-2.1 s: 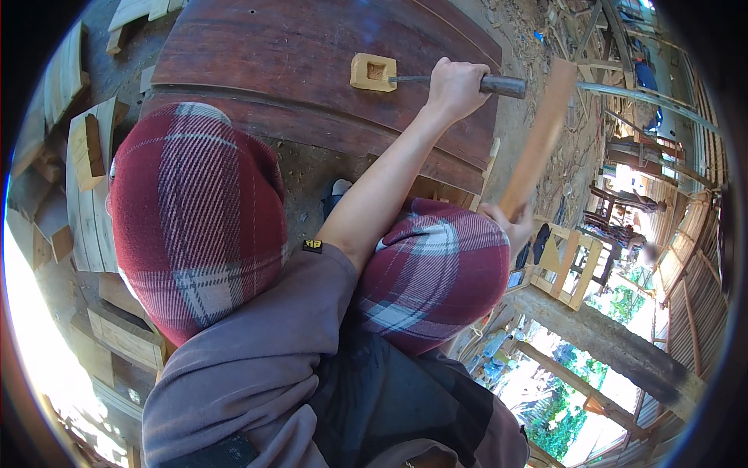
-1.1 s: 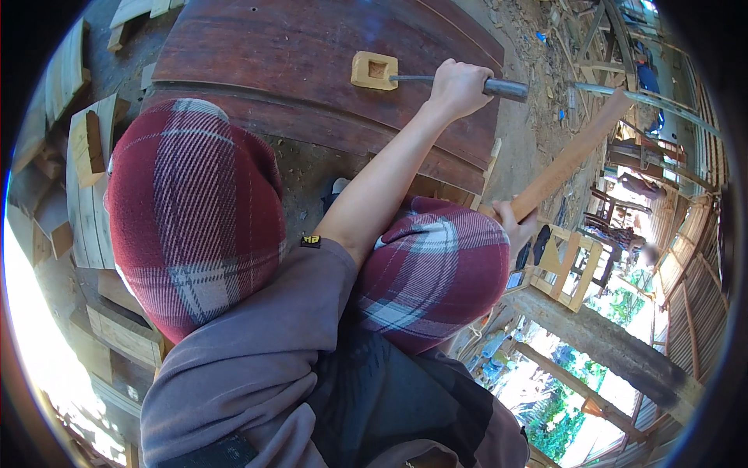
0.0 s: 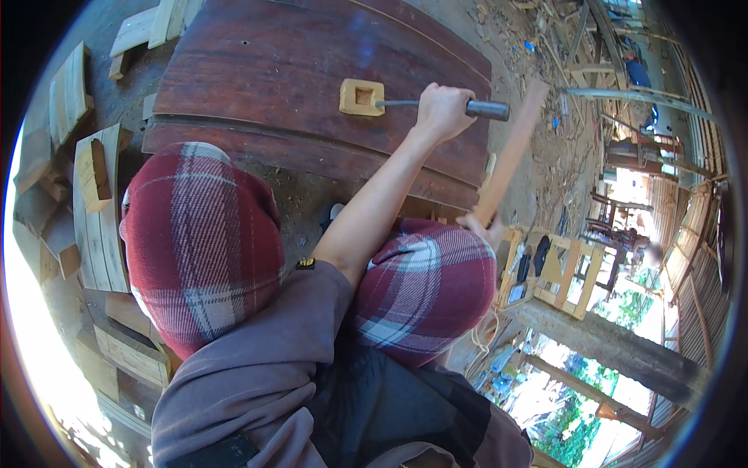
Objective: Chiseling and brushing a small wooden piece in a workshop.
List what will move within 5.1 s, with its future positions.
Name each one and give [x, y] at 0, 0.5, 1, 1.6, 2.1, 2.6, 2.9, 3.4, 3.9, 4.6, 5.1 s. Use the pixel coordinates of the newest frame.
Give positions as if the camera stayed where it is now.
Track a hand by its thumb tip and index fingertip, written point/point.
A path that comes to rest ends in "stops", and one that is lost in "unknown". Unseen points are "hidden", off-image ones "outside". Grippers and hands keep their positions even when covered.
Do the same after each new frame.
chisel with dark wooden handle: [475, 108] [471, 97] [465, 86] [465, 85] [463, 80] [461, 81] [461, 81] [466, 78] [467, 84] [469, 71] [472, 78]
long wooden stick mallet: [512, 153] [540, 155] [531, 153] [529, 152] [533, 141] [550, 138] [506, 119] [552, 139] [549, 137] [545, 134] [542, 134]
left hand: [474, 116]/[470, 105] [471, 105]/[466, 96] [471, 94]/[465, 83] [471, 93]/[464, 82] [470, 89]/[462, 78] [470, 91]/[461, 81] [468, 90]/[459, 80] [474, 85]/[466, 75] [472, 90]/[465, 82] [474, 80]/[468, 70] [476, 88]/[470, 79]
right hand: [464, 216]/[478, 205] [478, 219]/[495, 208] [477, 218]/[494, 205] [476, 219]/[493, 204] [484, 215]/[500, 200] [491, 205]/[507, 188] [477, 205]/[496, 190] [485, 212]/[506, 196] stops

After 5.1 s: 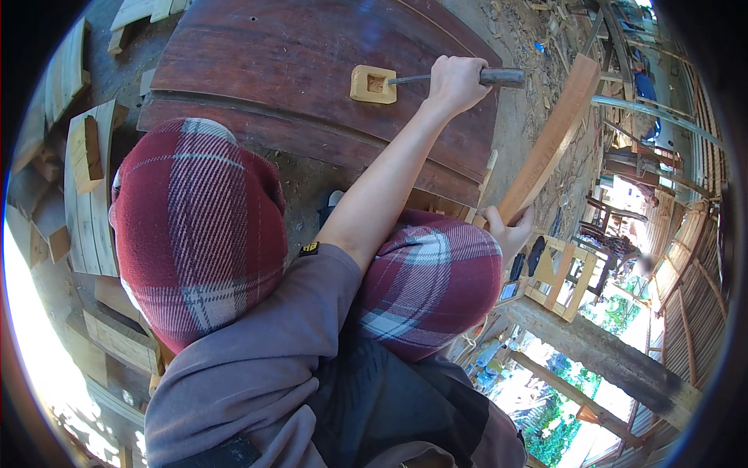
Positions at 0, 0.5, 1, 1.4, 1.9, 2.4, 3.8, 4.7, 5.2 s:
long wooden stick mallet: [553, 140] [554, 135] [528, 123] [532, 121] [574, 144] [592, 174] [534, 131] [541, 129] [545, 130]
right hand: [492, 210]/[512, 201] [488, 204]/[509, 193] [482, 198]/[503, 187] [484, 195]/[504, 187] [497, 191]/[525, 187] [513, 186]/[529, 188] [487, 187]/[510, 187] [479, 188]/[499, 182] [480, 187]/[498, 184]

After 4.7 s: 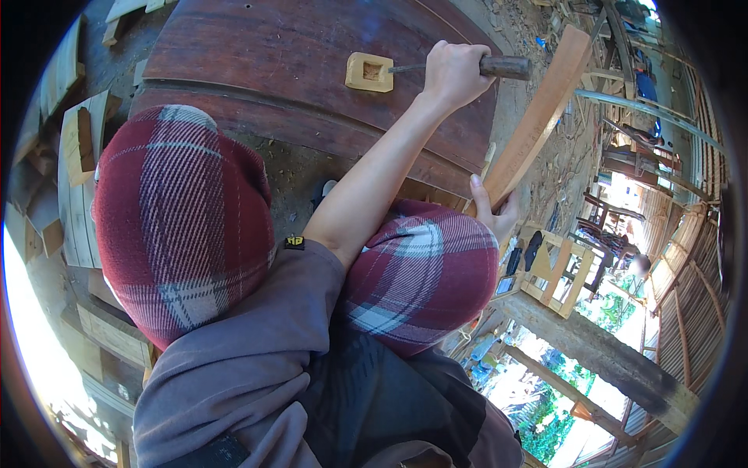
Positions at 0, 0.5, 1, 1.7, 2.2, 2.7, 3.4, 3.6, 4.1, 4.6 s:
chisel with dark wooden handle: [489, 66] [478, 61] [476, 58] [474, 57] [468, 58] [471, 61] [473, 61] [472, 62] [473, 67] [477, 71]
long wooden stick mallet: [540, 119] [544, 120] [542, 120] [539, 118] [556, 115] [572, 126] [566, 129] [517, 104] [535, 117] [540, 119]
left hand: [494, 73]/[486, 63] [486, 66]/[477, 58] [484, 65]/[477, 56] [482, 64]/[474, 54] [481, 64]/[472, 56] [484, 68]/[473, 62] [485, 67]/[472, 60] [484, 67]/[471, 60] [484, 71]/[472, 64] [483, 76]/[477, 69]
right hand: [474, 178]/[496, 173] [476, 176]/[495, 175] [475, 176]/[495, 175] [473, 176]/[493, 176] [495, 167]/[515, 167] [495, 170]/[516, 167] [495, 170]/[519, 172] [483, 167]/[509, 170] [477, 171]/[501, 171] [478, 170]/[496, 173]

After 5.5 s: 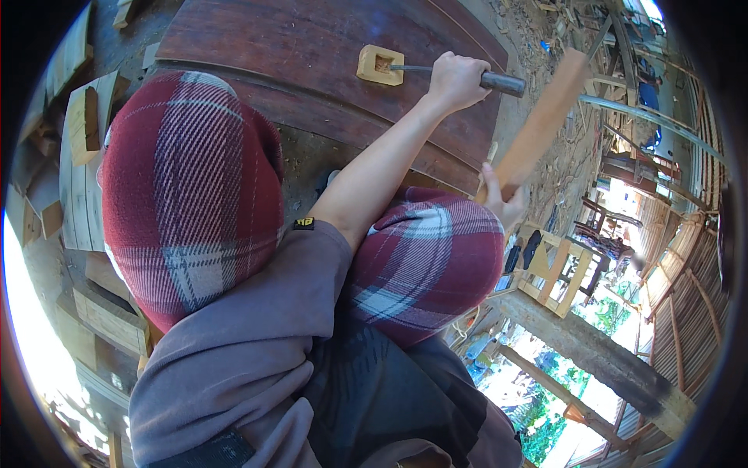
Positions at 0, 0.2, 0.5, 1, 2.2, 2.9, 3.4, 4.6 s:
chisel with dark wooden handle: [489, 80] [487, 82] [492, 86] [478, 55] [477, 67] [479, 63] [482, 70] [494, 80]
long wooden stick mallet: [540, 125] [552, 130] [530, 128] [532, 123] [533, 100] [559, 118] [524, 108] [551, 132]
left hand: [489, 87]/[484, 80] [484, 88]/[482, 81] [487, 93]/[485, 86] [487, 63]/[479, 55] [489, 73]/[475, 67] [490, 68]/[475, 63] [492, 78]/[480, 71] [495, 86]/[492, 76]
right hand: [486, 165]/[501, 174] [494, 167]/[506, 175] [482, 169]/[497, 172] [481, 169]/[493, 173] [488, 158]/[506, 157] [494, 165]/[517, 167] [477, 168]/[493, 169] [491, 176]/[504, 183]

